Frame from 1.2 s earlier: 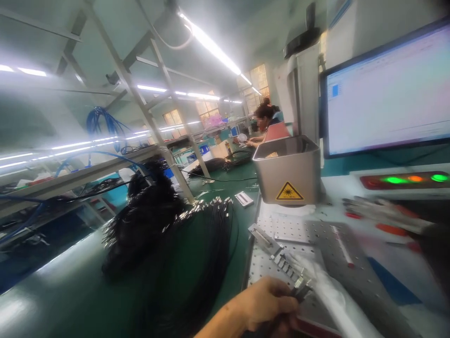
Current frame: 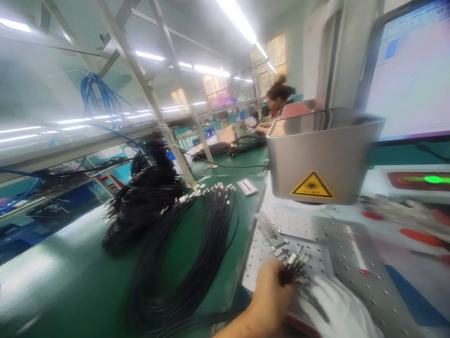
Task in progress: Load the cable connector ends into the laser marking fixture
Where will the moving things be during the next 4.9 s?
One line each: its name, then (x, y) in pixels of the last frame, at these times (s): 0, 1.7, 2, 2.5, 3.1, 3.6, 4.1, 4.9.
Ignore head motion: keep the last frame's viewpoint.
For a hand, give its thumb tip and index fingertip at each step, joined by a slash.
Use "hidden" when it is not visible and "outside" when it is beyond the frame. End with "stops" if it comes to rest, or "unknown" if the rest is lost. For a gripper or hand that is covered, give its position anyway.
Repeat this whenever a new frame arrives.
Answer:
bunch of black cables with metal connectors: (290, 271) hidden (280, 264) (282, 270) (280, 271) (275, 266) (281, 268) (279, 268)
right hand: (311, 295)/(313, 293) (332, 300)/(306, 285) (327, 298)/(304, 284) (328, 298)/(305, 284) (329, 293)/(298, 277) (329, 295)/(295, 279) (326, 293)/(295, 278) (322, 288)/(292, 272)

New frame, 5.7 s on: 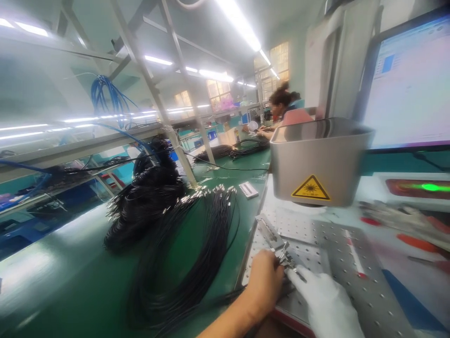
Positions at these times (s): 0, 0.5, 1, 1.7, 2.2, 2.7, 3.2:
left hand: (277, 269)/(280, 272) (277, 270)/(280, 272) (271, 260)/(271, 263) (270, 266)/(273, 271) (271, 267)/(273, 271) (265, 257)/(272, 260) (269, 258)/(276, 268)
right hand: (322, 292)/(288, 272) (319, 287)/(288, 267) (310, 284)/(287, 266) (312, 282)/(285, 267) (306, 271)/(280, 260) unknown

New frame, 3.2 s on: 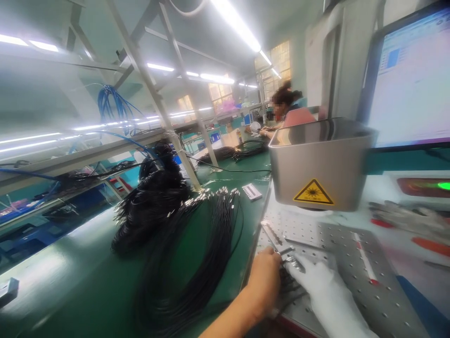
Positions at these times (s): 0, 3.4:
bunch of black cables with metal connectors: (285, 280) (276, 283)
left hand: (274, 262)/(282, 273) (268, 222)/(269, 217)
right hand: (297, 269)/(292, 257) (314, 296)/(319, 282)

